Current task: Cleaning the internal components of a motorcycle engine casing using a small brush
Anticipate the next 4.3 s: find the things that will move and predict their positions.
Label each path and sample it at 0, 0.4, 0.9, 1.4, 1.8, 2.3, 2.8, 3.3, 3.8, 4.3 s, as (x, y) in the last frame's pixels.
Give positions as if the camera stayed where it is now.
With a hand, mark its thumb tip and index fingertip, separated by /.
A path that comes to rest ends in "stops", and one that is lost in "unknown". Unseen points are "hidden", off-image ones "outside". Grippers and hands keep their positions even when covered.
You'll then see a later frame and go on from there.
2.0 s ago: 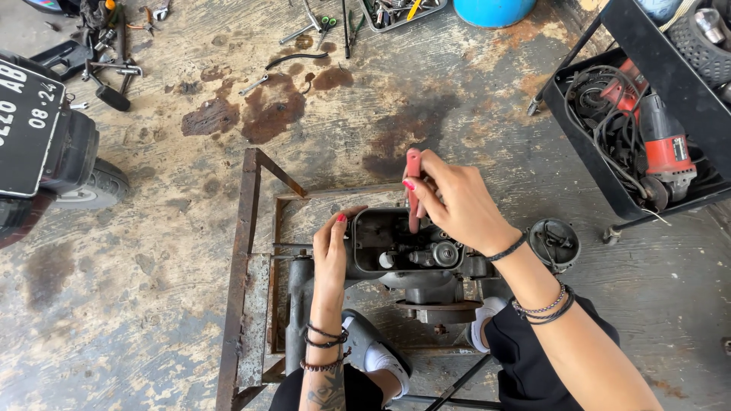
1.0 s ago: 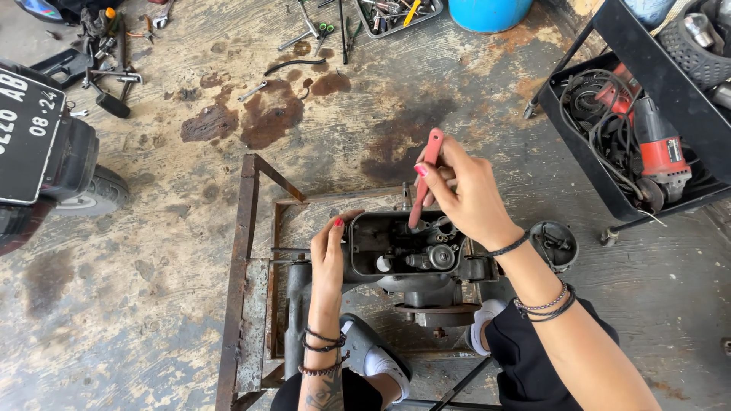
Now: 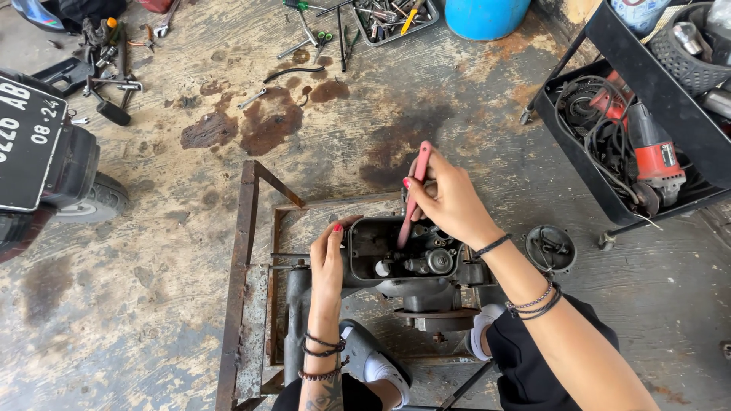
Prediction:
small pink-handled brush: (413, 199) (413, 199) (422, 188) (425, 184) (428, 181) (431, 181) (427, 187) (419, 196) stops
right hand: (407, 183)/(409, 174) (407, 185)/(408, 178) (420, 170)/(420, 164) (425, 166)/(425, 158) (428, 164)/(428, 156) (432, 162)/(433, 154) (427, 170)/(425, 163) (416, 181)/(416, 174) stops

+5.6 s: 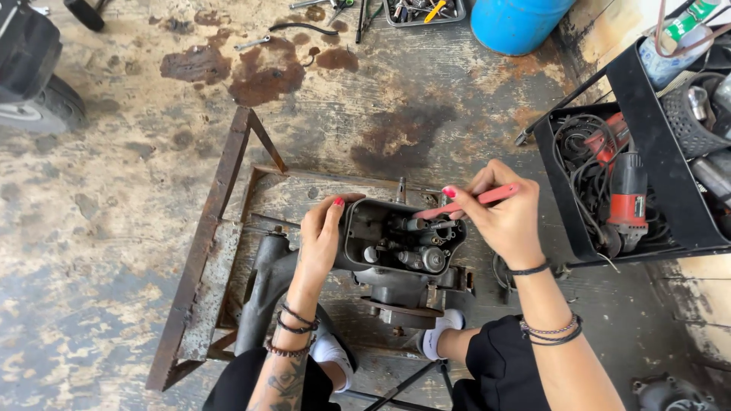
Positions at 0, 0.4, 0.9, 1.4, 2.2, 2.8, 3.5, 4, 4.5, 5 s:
small pink-handled brush: (457, 207) (465, 204) (477, 202) (495, 208) (512, 211) (473, 223) (477, 221) (492, 217) (501, 209) (509, 216)
right hand: (452, 189)/(476, 200) (459, 184)/(479, 199) (479, 181)/(491, 193) (484, 186)/(495, 198) (508, 186)/(513, 186) (457, 211)/(457, 209) (460, 208)/(461, 206) (478, 198)/(481, 199) (493, 186)/(495, 185) (498, 192)/(499, 195)

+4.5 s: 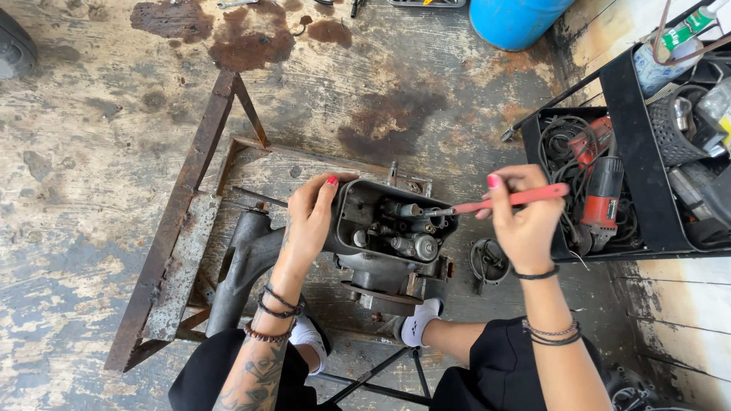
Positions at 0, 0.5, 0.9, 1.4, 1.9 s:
small pink-handled brush: (498, 202) (504, 210) (487, 215) (473, 223) (511, 223)
right hand: (492, 178)/(494, 176) (496, 184)/(496, 187) (465, 203)/(470, 202) (453, 216)/(451, 214) (502, 204)/(507, 208)

